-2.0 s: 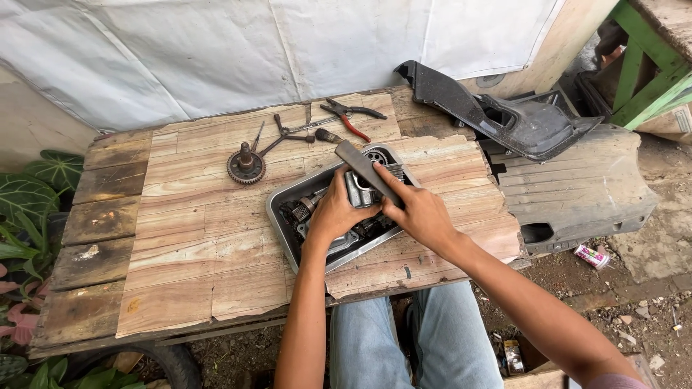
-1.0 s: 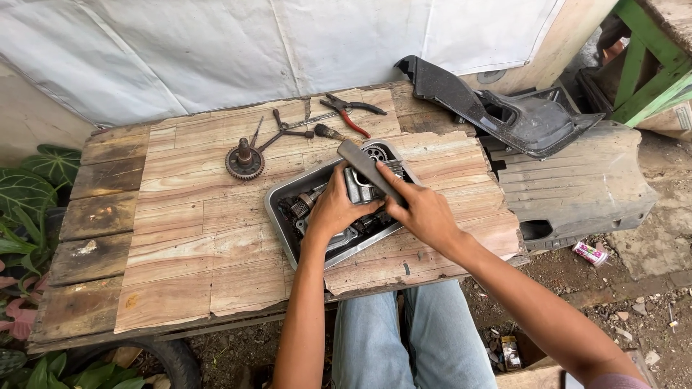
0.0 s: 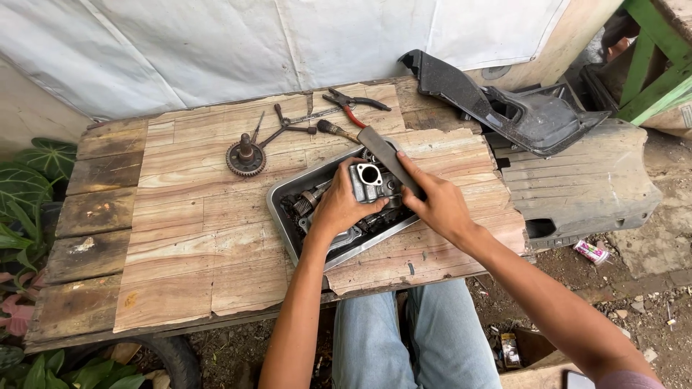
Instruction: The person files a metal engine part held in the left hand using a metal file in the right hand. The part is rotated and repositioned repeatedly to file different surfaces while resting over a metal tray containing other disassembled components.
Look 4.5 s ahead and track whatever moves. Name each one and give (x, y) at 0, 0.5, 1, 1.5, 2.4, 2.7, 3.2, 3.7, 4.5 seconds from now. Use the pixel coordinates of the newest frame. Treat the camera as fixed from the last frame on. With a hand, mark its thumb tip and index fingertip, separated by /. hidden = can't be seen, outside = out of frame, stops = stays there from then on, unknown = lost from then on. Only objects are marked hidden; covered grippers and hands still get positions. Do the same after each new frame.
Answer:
flat gray metal file: (393, 163) (386, 169) (387, 176) (378, 185) (376, 179) (388, 171) (385, 169) (390, 168) (375, 182)
right hand: (403, 193)/(397, 155) (399, 197)/(391, 161) (396, 202)/(388, 167) (389, 207)/(378, 173) (391, 203)/(376, 168) (398, 198)/(388, 163) (394, 197)/(388, 161) (396, 197)/(389, 160) (388, 208)/(375, 174)

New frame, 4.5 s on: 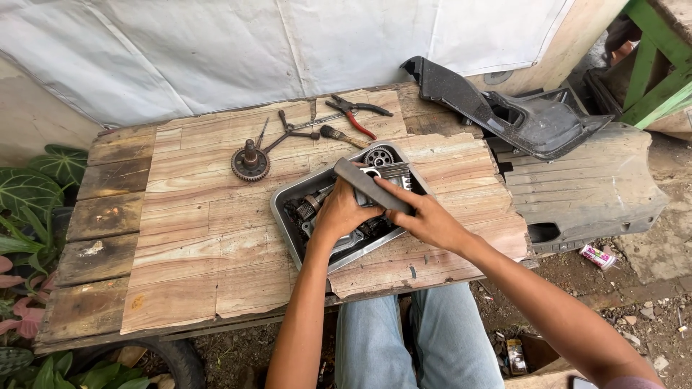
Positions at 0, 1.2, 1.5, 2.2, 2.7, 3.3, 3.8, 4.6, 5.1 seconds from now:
flat gray metal file: (375, 189) (380, 171) (376, 187) (385, 182) (384, 183) (388, 175) (388, 179) (384, 185) (378, 193)
right hand: (388, 214)/(376, 181) (385, 200)/(379, 161) (387, 210)/(373, 176) (395, 208)/(386, 172) (395, 208)/(386, 171) (399, 203)/(390, 165) (397, 209)/(389, 171) (395, 211)/(384, 173) (392, 218)/(380, 184)

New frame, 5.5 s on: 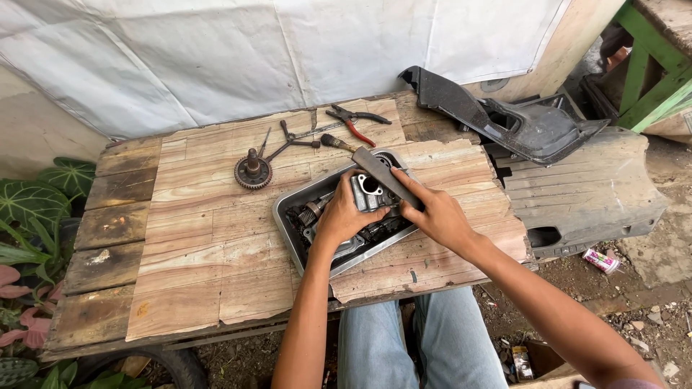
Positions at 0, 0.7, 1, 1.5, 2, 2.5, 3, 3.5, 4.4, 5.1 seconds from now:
flat gray metal file: (390, 182) (379, 194) (379, 189) (378, 197) (377, 198) (384, 190) (379, 191) (384, 182) (381, 189) (384, 199)
right hand: (401, 209)/(392, 173) (390, 219)/(379, 184) (392, 213)/(381, 179) (390, 218)/(376, 186) (389, 219)/(377, 187) (393, 216)/(383, 179) (383, 217)/(382, 183) (385, 207)/(389, 173) (384, 213)/(385, 179) (382, 229)/(389, 195)

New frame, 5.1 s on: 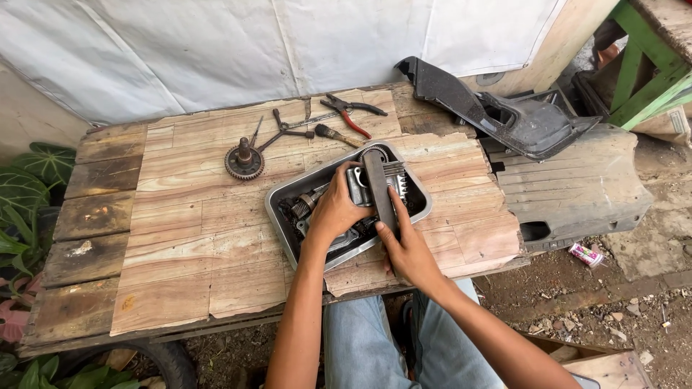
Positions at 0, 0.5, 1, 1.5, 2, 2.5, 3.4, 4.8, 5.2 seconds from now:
flat gray metal file: (382, 194) (381, 200) (383, 193) (403, 206) (406, 209) (412, 211) (396, 198) (383, 198) (390, 187)
silver engine part with round port: (359, 192) (359, 193) (359, 194) (362, 195) (368, 199) (367, 205) stops
left hand: (377, 208)/(356, 163) (376, 207)/(355, 163) (380, 208)/(353, 167) (381, 209)/(356, 167) (379, 220)/(364, 169) (378, 222)/(364, 173) (383, 224)/(364, 172) (375, 218)/(354, 172) (379, 218)/(357, 174)
right hand: (379, 225)/(387, 190) (377, 227)/(389, 194) (381, 223)/(389, 192) (402, 230)/(411, 209) (403, 235)/(414, 216) (404, 239)/(414, 223) (394, 232)/(406, 200) (385, 233)/(392, 195) (391, 224)/(400, 186)

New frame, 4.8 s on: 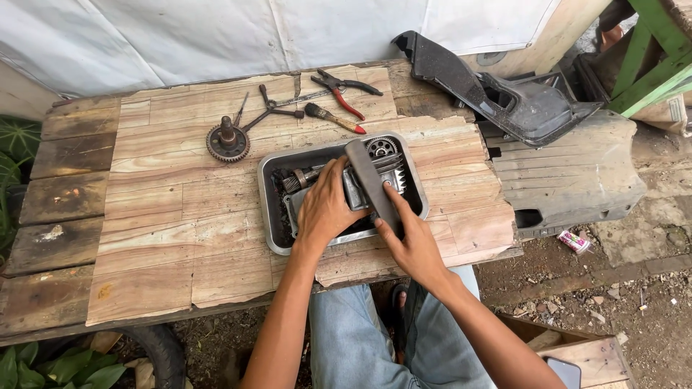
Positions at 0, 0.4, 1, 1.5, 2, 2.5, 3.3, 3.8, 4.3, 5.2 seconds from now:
flat gray metal file: (375, 187) (383, 176) (371, 176) (380, 171) (381, 176) (379, 184) (387, 160) (378, 168) (371, 169) (369, 196)
right hand: (376, 224)/(384, 184) (383, 214)/(392, 174) (371, 210)/(376, 171) (379, 205)/(386, 167) (380, 210)/(385, 172) (391, 206)/(387, 176) (399, 165)/(385, 149) (386, 169)/(362, 159) (382, 172)/(361, 158) (378, 211)/(374, 183)

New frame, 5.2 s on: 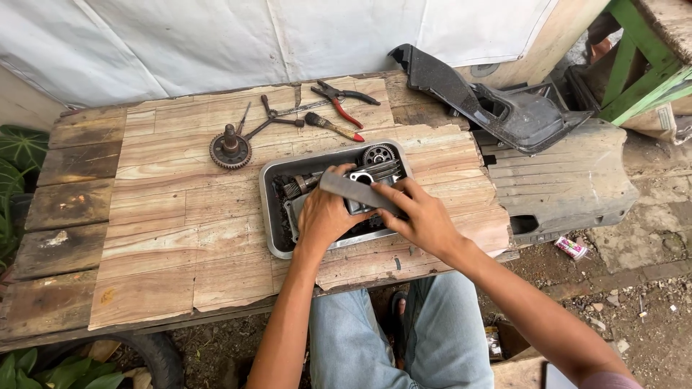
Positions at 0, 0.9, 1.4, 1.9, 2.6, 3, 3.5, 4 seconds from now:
flat gray metal file: (370, 198) (371, 196) (372, 197) (371, 194) (378, 175) (369, 177) (364, 176) (373, 166)
right hand: (378, 212)/(374, 185) (380, 212)/(376, 183) (381, 214)/(378, 183) (381, 213)/(378, 181) (388, 194)/(387, 163) (377, 195)/(376, 167) (371, 195)/(369, 164) (379, 183)/(378, 154)

